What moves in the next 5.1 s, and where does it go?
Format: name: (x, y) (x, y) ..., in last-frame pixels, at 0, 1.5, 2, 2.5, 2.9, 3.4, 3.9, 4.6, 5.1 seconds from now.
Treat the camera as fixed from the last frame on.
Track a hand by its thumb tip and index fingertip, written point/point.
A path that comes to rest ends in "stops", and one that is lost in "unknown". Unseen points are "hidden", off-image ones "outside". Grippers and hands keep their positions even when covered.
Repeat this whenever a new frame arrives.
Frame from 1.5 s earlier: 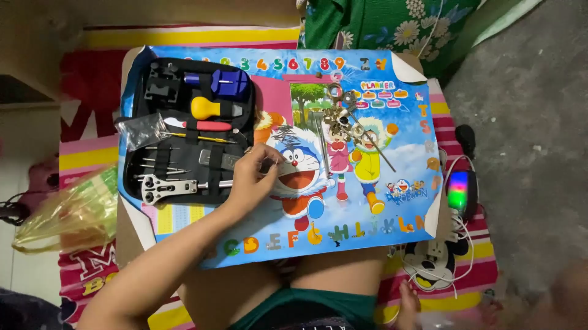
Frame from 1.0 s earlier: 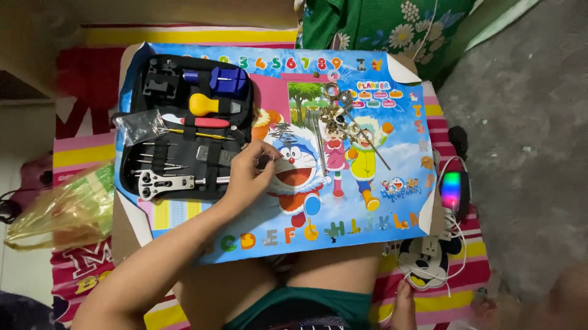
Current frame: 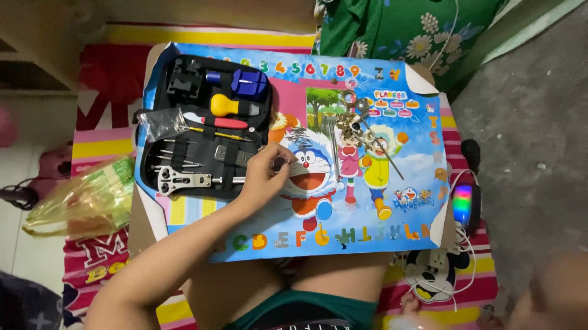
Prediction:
small clear round container: (279, 163) (272, 157) (268, 160) (268, 157) (272, 161) (277, 161) stops

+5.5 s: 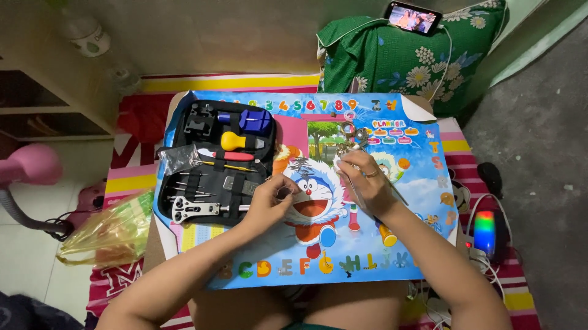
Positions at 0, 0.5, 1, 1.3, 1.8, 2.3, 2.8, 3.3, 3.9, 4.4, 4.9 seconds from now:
metal tweezers: (352, 188) (352, 188) (368, 175) (373, 171) (363, 180) (353, 189) (335, 189) (326, 190) (346, 188) (319, 204) (305, 212)
small clear round container: (284, 192) (284, 193) (286, 192) (285, 192) (285, 191) (284, 192) (273, 188) (275, 191) (286, 195) (272, 183) (271, 183)
left hand: (291, 197)/(298, 193) (293, 196)/(299, 193) (296, 196)/(301, 193) (295, 196)/(300, 194) (294, 194)/(299, 192) (295, 194)/(296, 194) (285, 186)/(285, 188) (288, 191)/(290, 190) (296, 197)/(298, 196) (288, 186)/(287, 183) (287, 188)/(287, 184)
right hand: (338, 170)/(335, 162) (336, 172)/(335, 167) (347, 166)/(346, 163) (350, 167)/(351, 167) (341, 183)/(343, 181) (338, 189)/(341, 192) (319, 189)/(317, 183) (318, 191)/(312, 189) (326, 189)/(323, 186) (305, 206)/(302, 203) (296, 212)/(290, 206)

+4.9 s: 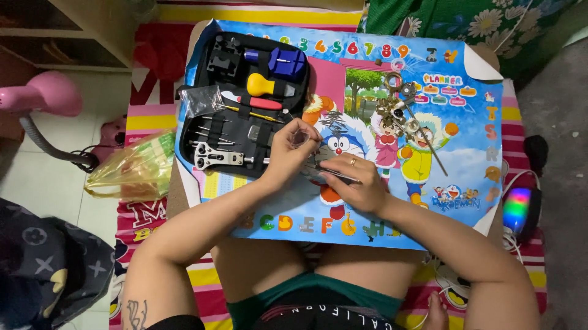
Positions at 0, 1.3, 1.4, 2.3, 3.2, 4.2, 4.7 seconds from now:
metal tweezers: (334, 173) (335, 172) (337, 171) (360, 171) (360, 170) (370, 169) (320, 186)
small clear round container: (300, 138) (299, 137) (299, 137) (311, 150) (315, 154) (313, 155) (291, 136)
left hand: (317, 145)/(317, 141) (318, 145)/(319, 141) (318, 145)/(319, 141) (324, 154)/(326, 154) (326, 160)/(330, 156) (330, 155)/(331, 157) (312, 138)/(312, 140)
right hand: (325, 173)/(319, 166) (327, 172)/(318, 169) (331, 169)/(322, 166) (349, 168)/(344, 166) (347, 166)/(348, 164) (353, 161)/(354, 157) (319, 198)/(310, 191)

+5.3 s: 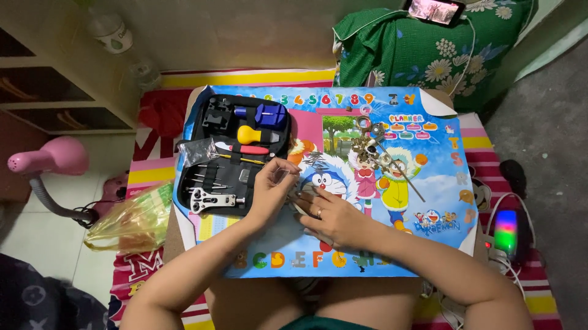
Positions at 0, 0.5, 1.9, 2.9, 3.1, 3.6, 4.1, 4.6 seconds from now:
metal tweezers: (311, 225) (318, 209) (338, 193) (335, 207) (336, 209) (334, 205) (338, 201) (337, 201)
small clear round container: (280, 175) (279, 175) hidden (298, 196) (302, 196) hidden hidden hidden
left hand: (299, 178)/(298, 176) (297, 176)/(295, 174) (293, 218)/(310, 201) (317, 196)/(318, 195) (315, 198)/(319, 195) (317, 199)/(320, 196) (319, 205)/(322, 196) (314, 201)/(319, 199)
right hand: (304, 230)/(302, 220) (311, 218)/(308, 205) (330, 208)/(323, 194) (325, 209)/(320, 206) (324, 211)/(318, 207) (325, 208)/(319, 205) (327, 198)/(320, 197) (328, 198)/(325, 193)

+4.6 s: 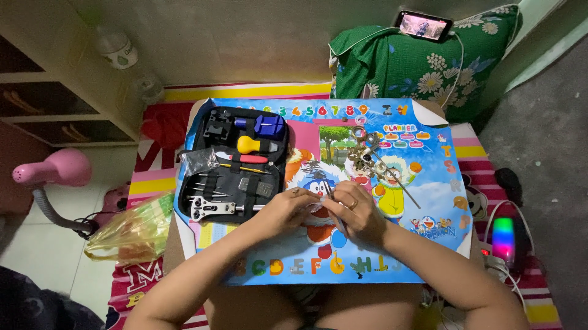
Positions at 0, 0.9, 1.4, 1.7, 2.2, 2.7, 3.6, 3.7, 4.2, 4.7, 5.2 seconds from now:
metal tweezers: (334, 207) (344, 221) (340, 215) (339, 211) (338, 217) (337, 218) (336, 218) (338, 215) (344, 211) (375, 180) (359, 188)
small clear round container: hidden hidden hidden hidden hidden hidden (310, 215) (312, 213) (310, 206) (303, 201) (299, 198)
left hand: (312, 208)/(317, 206) (318, 218)/(324, 210) (321, 212)/(326, 205) (316, 209)/(318, 206) (319, 221)/(326, 210) (318, 224)/(321, 212) (322, 223)/(325, 208) (321, 222)/(327, 203) (318, 213)/(319, 202) stops
right hand: (326, 204)/(322, 200) (323, 223)/(319, 217) (320, 215)/(323, 209) (323, 212)/(324, 210) (323, 221)/(321, 218) (321, 223)/(316, 215) (323, 218)/(319, 216) (325, 213)/(319, 212) (328, 208)/(323, 206) (366, 178)/(359, 181) (350, 184)/(345, 187)

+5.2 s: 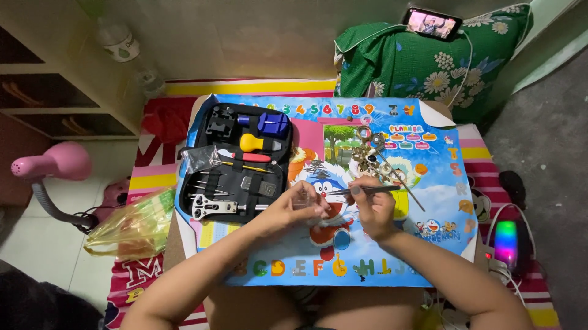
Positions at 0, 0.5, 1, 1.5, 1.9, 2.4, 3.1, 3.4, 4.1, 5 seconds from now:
metal tweezers: (364, 190) (360, 193) (353, 201) (346, 189) (359, 189) (361, 180) (363, 178) (363, 178) (380, 184) (358, 206)
small clear round container: (302, 198) (303, 197) (302, 198) (300, 200) (302, 198) (306, 204) stops
left hand: (322, 211)/(315, 196) (322, 206)/(319, 200) (324, 206)/(318, 205) (324, 205)/(316, 208) (325, 206)/(317, 208) (325, 218)/(322, 214) (323, 224)/(323, 219) (325, 225)/(325, 221) (323, 222)/(325, 218) (322, 222)/(318, 217)
right hand: (355, 186)/(350, 188) (347, 188)/(342, 187) (338, 197)/(334, 193) (345, 186)/(334, 185) (355, 185)/(344, 186) (352, 182)/(349, 178) (355, 178)/(351, 172) (354, 177)/(352, 173) (360, 171)/(363, 169) (342, 190)/(344, 190)

